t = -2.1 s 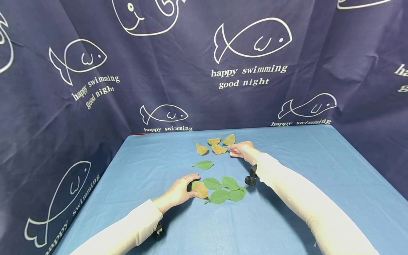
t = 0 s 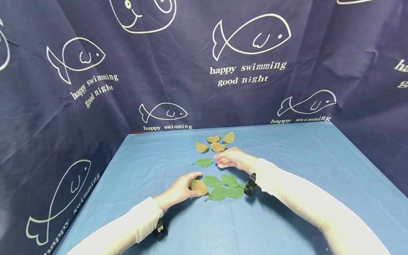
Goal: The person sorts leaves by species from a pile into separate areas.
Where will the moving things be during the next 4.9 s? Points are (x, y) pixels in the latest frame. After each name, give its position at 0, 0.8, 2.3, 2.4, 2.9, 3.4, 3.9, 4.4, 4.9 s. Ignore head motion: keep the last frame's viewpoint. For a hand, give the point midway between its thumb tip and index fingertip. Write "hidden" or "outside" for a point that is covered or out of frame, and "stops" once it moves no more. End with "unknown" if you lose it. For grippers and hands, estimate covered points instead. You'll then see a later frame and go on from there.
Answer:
yellow-brown leaf: (200, 187) (200, 187) (211, 179) (213, 176) (225, 164) (235, 151) (240, 145) stops
right hand: (219, 159) (205, 181) (216, 175) (219, 173) (232, 162) (243, 150) (248, 145) stops

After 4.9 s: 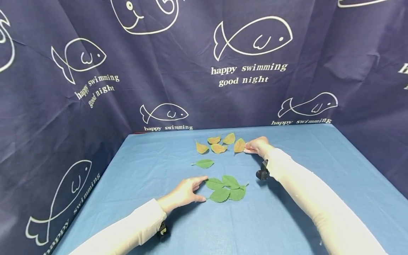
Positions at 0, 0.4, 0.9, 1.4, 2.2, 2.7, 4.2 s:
right hand: (250, 146) (251, 146) (253, 146) (253, 145) (249, 141) (245, 140) (230, 142)

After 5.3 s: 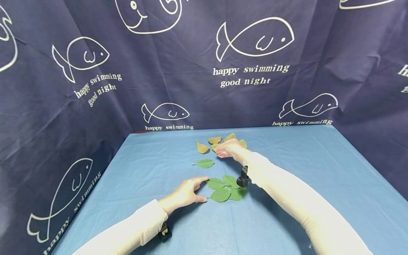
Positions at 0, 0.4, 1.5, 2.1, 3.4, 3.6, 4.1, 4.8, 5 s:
narrow green leaf: (206, 164) (206, 164) (203, 164) (204, 166) (220, 150) (225, 148) (237, 148) (257, 147) (261, 146)
right hand: (219, 150) (216, 153) (212, 163) (212, 163) (230, 150) (235, 148) (247, 147) (267, 147) (271, 147)

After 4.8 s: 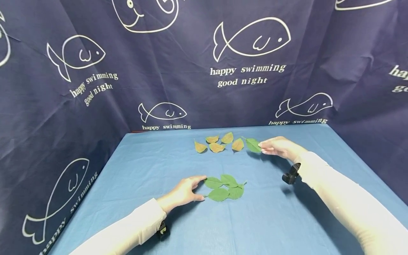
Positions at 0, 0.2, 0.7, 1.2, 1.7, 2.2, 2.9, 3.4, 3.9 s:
narrow green leaf: (254, 146) (258, 145) (269, 147) (276, 150) (276, 152) stops
right hand: (264, 146) (268, 146) (280, 147) (286, 151) (285, 153) (286, 153) (277, 150) (270, 151) (263, 154)

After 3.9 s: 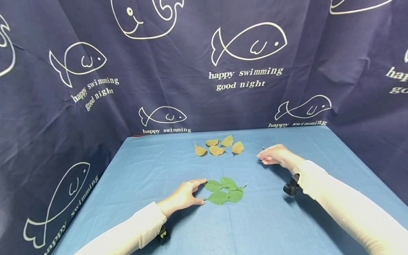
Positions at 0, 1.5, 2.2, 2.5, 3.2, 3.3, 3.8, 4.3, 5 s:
oval green leaf: (235, 196) (235, 196) (235, 196) (236, 196) (236, 195) (237, 194) (236, 188) (234, 180) (235, 175)
right hand: (262, 156) (244, 183) (246, 186) (248, 189) (250, 189) (251, 188) (250, 183) (248, 175) (250, 171)

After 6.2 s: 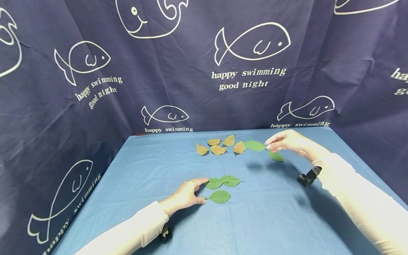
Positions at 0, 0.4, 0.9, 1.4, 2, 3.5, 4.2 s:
oval green leaf: (255, 146) (262, 144) (269, 145) (277, 148) (283, 151) (290, 155) (292, 154)
right hand: (271, 146) (278, 145) (285, 146) (292, 149) (299, 153) (307, 153) (306, 151)

